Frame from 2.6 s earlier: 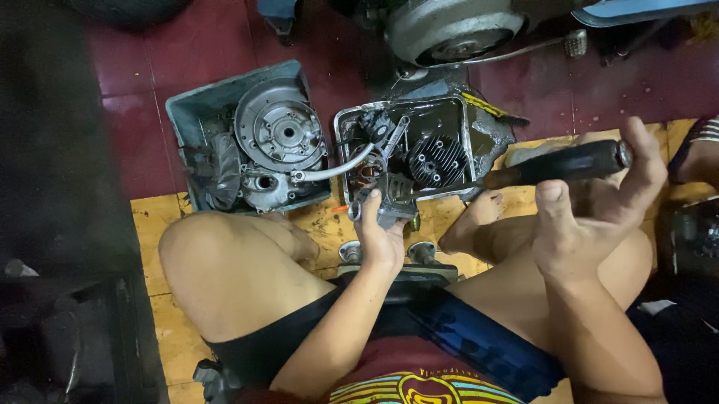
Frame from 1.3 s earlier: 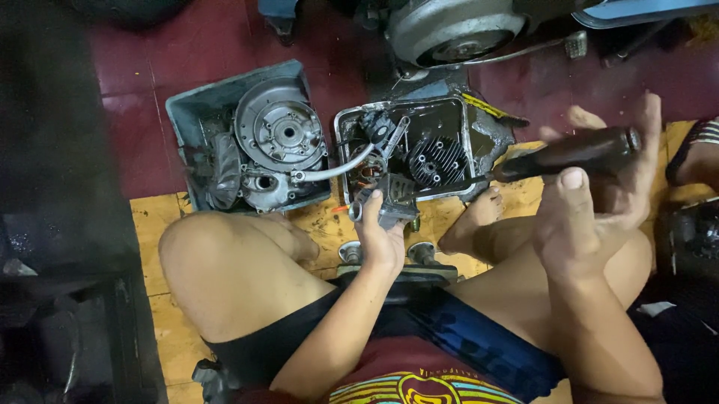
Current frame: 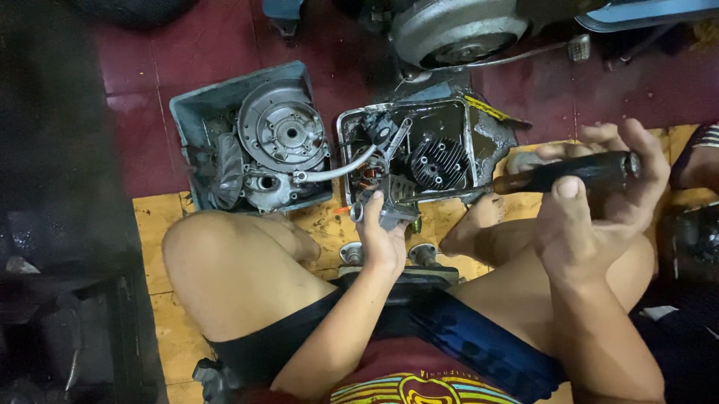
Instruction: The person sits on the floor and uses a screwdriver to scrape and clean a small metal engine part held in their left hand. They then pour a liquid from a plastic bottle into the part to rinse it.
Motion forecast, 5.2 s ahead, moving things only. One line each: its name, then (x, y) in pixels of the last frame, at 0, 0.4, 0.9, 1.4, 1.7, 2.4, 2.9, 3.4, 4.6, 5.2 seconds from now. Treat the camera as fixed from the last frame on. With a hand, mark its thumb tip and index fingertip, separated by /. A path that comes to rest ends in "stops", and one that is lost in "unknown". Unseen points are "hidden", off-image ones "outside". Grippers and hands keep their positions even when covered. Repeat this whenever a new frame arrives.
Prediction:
small grey metal engine part (reed valve intake): (390, 201) (391, 202) (391, 201) (390, 201) (391, 201) (389, 204) (379, 205) (376, 206) (304, 197) (306, 199)
long black-handled screwdriver: (534, 180) (534, 176) (534, 164) (531, 165) (534, 167) (541, 196) (426, 213) (422, 211) (413, 225) (407, 241)
left hand: (378, 195)/(378, 187) (378, 196)/(380, 186) (379, 194)/(378, 185) (376, 195)/(377, 187) (377, 196)/(377, 185) (382, 199)/(376, 187) (382, 205)/(367, 192) (385, 208)/(368, 195) (280, 192)/(289, 190) (285, 193)/(290, 189)
right hand: (571, 182)/(632, 134) (574, 182)/(617, 137) (574, 175)/(664, 118) (567, 172)/(636, 112) (559, 167)/(643, 115) (511, 187)/(526, 174) (409, 219)/(410, 214) (409, 220)/(408, 215) (382, 226)/(394, 225) (367, 238)/(372, 238)

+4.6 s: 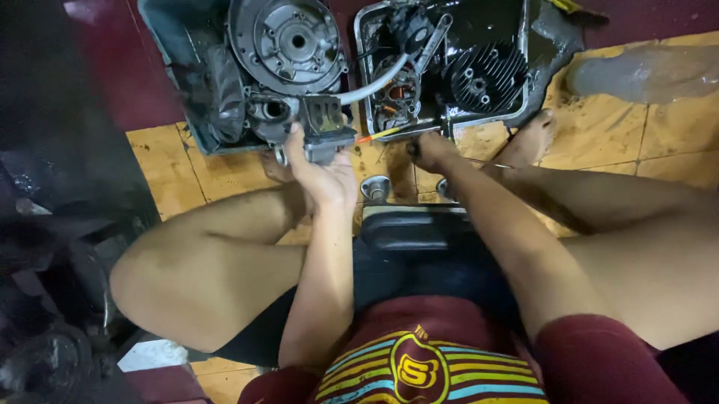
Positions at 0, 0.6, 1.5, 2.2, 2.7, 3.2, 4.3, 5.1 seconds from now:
small grey metal engine part (reed valve intake): (322, 129) (325, 131) (411, 131) (426, 130) (430, 131) (429, 131) (430, 132) (446, 142)
long black-handled screwdriver: (444, 154) (434, 172) (506, 82) (696, 91) (714, 90) (704, 92) (701, 106) (717, 172)
left hand: (293, 123)/(304, 120) (299, 125)/(305, 119) (371, 126)/(388, 103) (396, 127)/(414, 100) (399, 130)/(409, 106) (400, 130)/(416, 105) (401, 130)/(423, 106) (433, 136)/(419, 128)
right hand: (409, 155)/(421, 154) (389, 168)/(395, 168) (481, 61)/(482, 57) outside outside outside outside outside

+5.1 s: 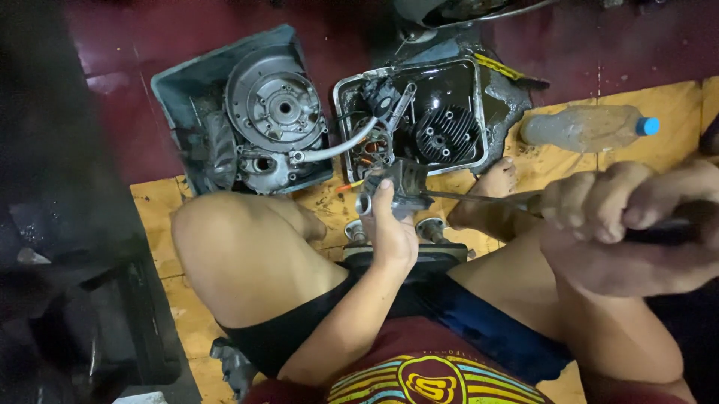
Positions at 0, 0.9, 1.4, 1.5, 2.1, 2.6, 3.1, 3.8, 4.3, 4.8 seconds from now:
long black-handled screwdriver: (556, 210) (579, 192) (586, 196) (585, 196) (588, 193) (589, 193) (589, 193) (575, 211) (587, 221) (580, 208)
left hand: (385, 185)/(378, 178) (383, 190)/(387, 166) (380, 191)/(377, 167) (380, 192)/(383, 167) (385, 193)/(381, 168) (386, 193)/(384, 170) (386, 193)/(388, 166) (382, 189)/(393, 170) (379, 190)/(395, 177) (375, 177)/(396, 161)
right hand: outside/(635, 232) outside/(705, 193) outside outside/(716, 198) outside/(714, 197) outside outside/(715, 193) outside/(663, 232) outside/(660, 248) outside/(681, 221)

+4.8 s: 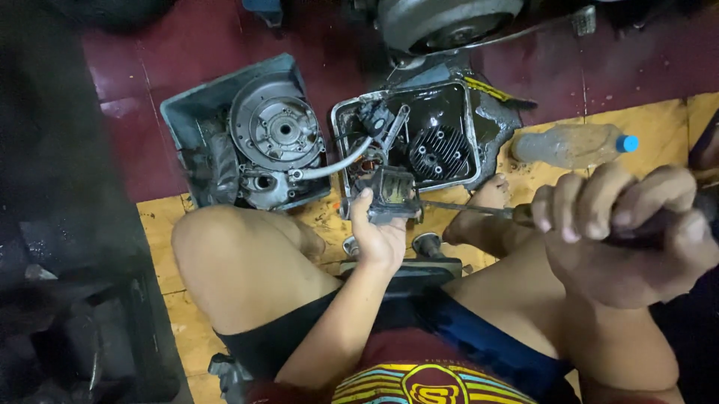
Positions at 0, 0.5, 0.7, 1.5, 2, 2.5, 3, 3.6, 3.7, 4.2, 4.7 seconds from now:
small grey metal engine part (reed valve intake): (390, 195) (377, 205) (380, 204) (397, 208) (386, 207) (408, 219) (360, 198) (365, 190) (365, 188) (370, 190) (384, 192)
long black-handled screwdriver: (541, 218) (514, 238) (512, 251) (557, 239) (532, 248) (530, 311) (518, 229) (511, 216) (497, 216) (494, 211) (537, 209)
left hand: (367, 193)/(388, 177) (356, 202)/(373, 187) (360, 198)/(383, 188) (377, 204)/(397, 194) (363, 203)/(381, 191) (399, 196)/(411, 202) (336, 200)/(363, 183) (346, 193)/(361, 168) (349, 190)/(360, 168) (355, 192)/(371, 173) (366, 195)/(382, 172)
right hand: (686, 219)/(627, 228) (624, 257)/(589, 273) (620, 293)/(593, 306) (707, 279)/(673, 278) (649, 271)/(634, 284) (551, 369)/(562, 368) (586, 237)/(605, 197) (632, 195)/(577, 251) (606, 205)/(564, 248) (594, 213)/(578, 248) (678, 195)/(634, 241)

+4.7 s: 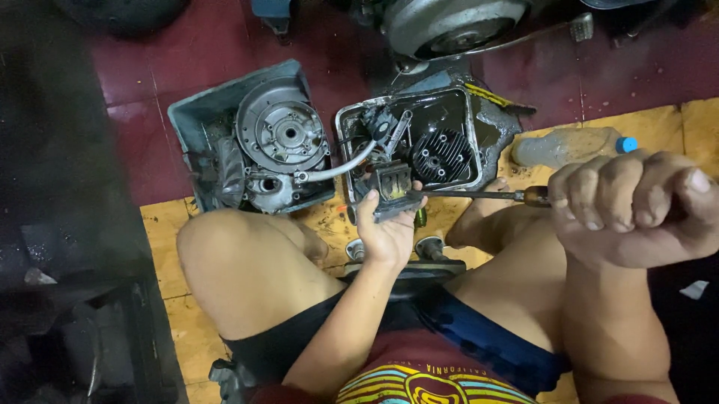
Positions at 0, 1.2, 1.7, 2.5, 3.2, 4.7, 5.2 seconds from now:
small grey metal engine part (reed valve intake): (392, 191) (392, 192) (393, 192) (391, 193) (399, 192) (377, 191) (418, 224)
long black-handled screwdriver: (548, 198) (547, 197) (549, 195) (543, 200) (550, 188) (527, 216) (584, 204)
left hand: (374, 193)/(390, 172) (377, 194)/(392, 172) (377, 193)/(394, 173) (377, 194)/(394, 177) (383, 193)/(403, 176) (357, 187)/(382, 177) (440, 242)/(411, 203)
right hand: (685, 179)/(645, 223) (692, 176)/(650, 218) (695, 179)/(653, 213) (674, 179)/(628, 226) (712, 172)/(632, 161) (647, 233)/(607, 243) (618, 179)/(623, 190)

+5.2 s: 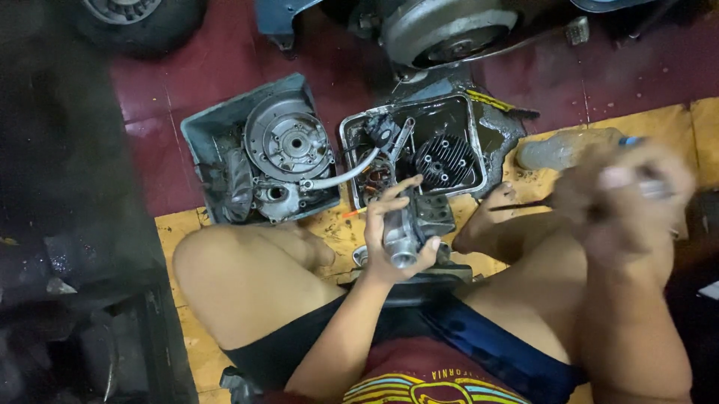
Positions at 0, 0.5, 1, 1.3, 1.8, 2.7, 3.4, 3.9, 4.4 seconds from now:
small grey metal engine part (reed valve intake): (413, 224) (415, 227) (420, 209) (413, 210) (411, 205) (413, 210) (421, 213) stops
long black-handled screwdriver: (573, 200) (465, 214) (472, 206) (481, 202) (581, 210) (590, 214) (592, 212) (588, 208) (583, 209)
left hand: (435, 241)/(406, 204) (444, 259)/(394, 227) (373, 202)/(407, 169) (388, 199)/(406, 178) (379, 198)/(397, 174) (412, 217)/(400, 181) (415, 216)/(409, 180) (421, 220)/(413, 183) (422, 219)/(411, 183)
right hand: (604, 174)/(611, 185) (433, 212)/(427, 215) (440, 203)/(433, 185) (444, 205)/(442, 176) (706, 154)/(655, 155) (710, 178)/(688, 175) (717, 184)/(707, 191) outside/(701, 182) outside/(682, 190)

